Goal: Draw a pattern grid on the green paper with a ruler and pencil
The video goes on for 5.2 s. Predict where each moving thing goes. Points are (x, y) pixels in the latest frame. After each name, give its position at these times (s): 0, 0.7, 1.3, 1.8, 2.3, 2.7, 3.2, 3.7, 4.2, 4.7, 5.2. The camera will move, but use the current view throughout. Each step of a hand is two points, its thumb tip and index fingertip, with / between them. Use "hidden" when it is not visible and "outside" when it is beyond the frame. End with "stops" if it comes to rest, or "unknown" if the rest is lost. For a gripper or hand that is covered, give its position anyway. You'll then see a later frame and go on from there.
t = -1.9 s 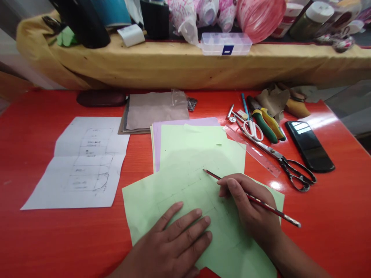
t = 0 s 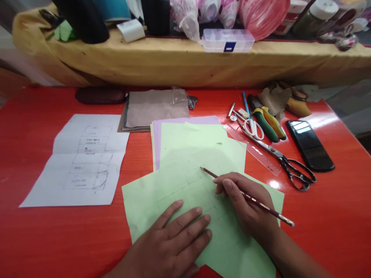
red pencil: (247, 196) (246, 197) (248, 198) (248, 198) (247, 198) (248, 198) (249, 196) (247, 196) (255, 195) (255, 195) (259, 194)
right hand: (224, 179)/(215, 185) (221, 181)/(213, 186) (224, 183)/(215, 188) (223, 182)/(215, 189) (223, 182)/(214, 188) (223, 183)/(214, 188) (226, 181)/(216, 184) (224, 180)/(215, 185) (232, 176)/(222, 185) (231, 176)/(221, 184) (237, 175)/(226, 183)

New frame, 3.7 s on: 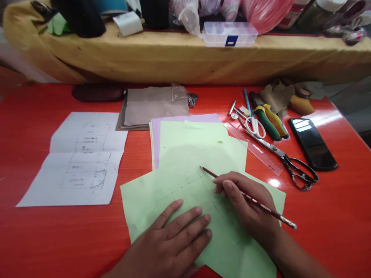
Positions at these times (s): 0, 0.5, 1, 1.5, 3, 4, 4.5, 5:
red pencil: (248, 197) (257, 196) (257, 196) (260, 195) (238, 196) stops
left hand: (199, 255)/(209, 235) (198, 256)/(209, 234) (199, 255)/(209, 234) (197, 256)/(210, 234) (190, 257)/(208, 230) stops
right hand: (224, 180)/(215, 185) (233, 175)/(223, 185) (232, 176)/(221, 184) (238, 175)/(226, 183) (215, 178)/(206, 189) stops

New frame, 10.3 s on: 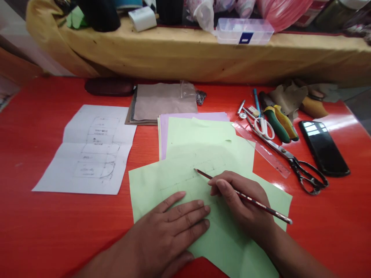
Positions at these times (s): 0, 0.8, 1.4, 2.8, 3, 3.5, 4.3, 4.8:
red pencil: (243, 196) (244, 196) (243, 194) (246, 195) (244, 195) (245, 195) (252, 192) (253, 199)
left hand: (196, 250)/(210, 225) (194, 248)/(210, 226) (195, 249)/(211, 225) (196, 247)/(211, 225) (196, 248)/(211, 225) (196, 249)/(210, 225) (194, 247)/(212, 226) (203, 269)/(218, 234)
right hand: (218, 179)/(210, 188) (218, 179)/(211, 188) (218, 177)/(210, 185) (220, 177)/(212, 185) (218, 178)/(211, 185) (220, 177)/(212, 184) (229, 173)/(218, 181) (232, 180)/(219, 188)

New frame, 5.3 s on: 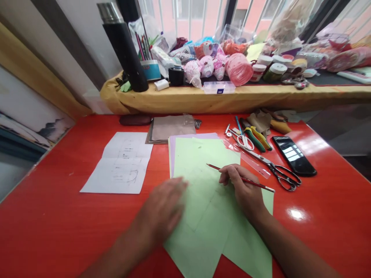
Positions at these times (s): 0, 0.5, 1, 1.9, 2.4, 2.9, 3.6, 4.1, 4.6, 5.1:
red pencil: (240, 178) (245, 176) (236, 185) (229, 188) (230, 189) stops
green paper with pencil grid: (201, 205) (200, 210) (209, 204) (210, 202) (209, 202) (213, 203) (211, 204) stops
plain green paper sheet: (248, 242) (248, 242) (259, 235) (257, 195) stops
left hand: (182, 207)/(190, 188) (173, 193)/(176, 178) (181, 193)/(181, 187) (177, 199)/(185, 199) (179, 200)/(186, 203) (185, 200)/(189, 204) (177, 199)/(182, 202) stops
right hand: (229, 165)/(221, 174) (234, 162)/(225, 170) (221, 173)/(214, 183) (212, 179)/(205, 189) (212, 179)/(206, 188) (215, 179)/(209, 188) (213, 182)/(209, 194) stops

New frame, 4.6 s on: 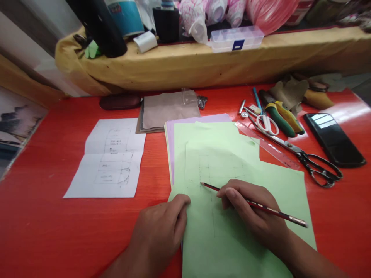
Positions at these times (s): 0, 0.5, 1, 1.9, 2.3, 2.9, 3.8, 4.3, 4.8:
red pencil: (253, 204) (254, 204) (253, 204) (253, 204) (254, 203) (253, 205) (259, 199) (252, 182) (265, 217)
green paper with pencil grid: (222, 209) (222, 210) (222, 209) (222, 209) (222, 209) (221, 209) (222, 210) (230, 205) (228, 205)
plain green paper sheet: (285, 199) (285, 199) (285, 199) (285, 199) (285, 199) (285, 199) (285, 199) (290, 194) (292, 203)
right hand: (226, 188)/(220, 203) (226, 187)/(221, 202) (226, 188)/(221, 203) (226, 189)/(220, 203) (226, 186)/(221, 201) (225, 189)/(220, 202) (232, 181)/(222, 194) (232, 168)/(223, 180) (238, 198)/(226, 210)

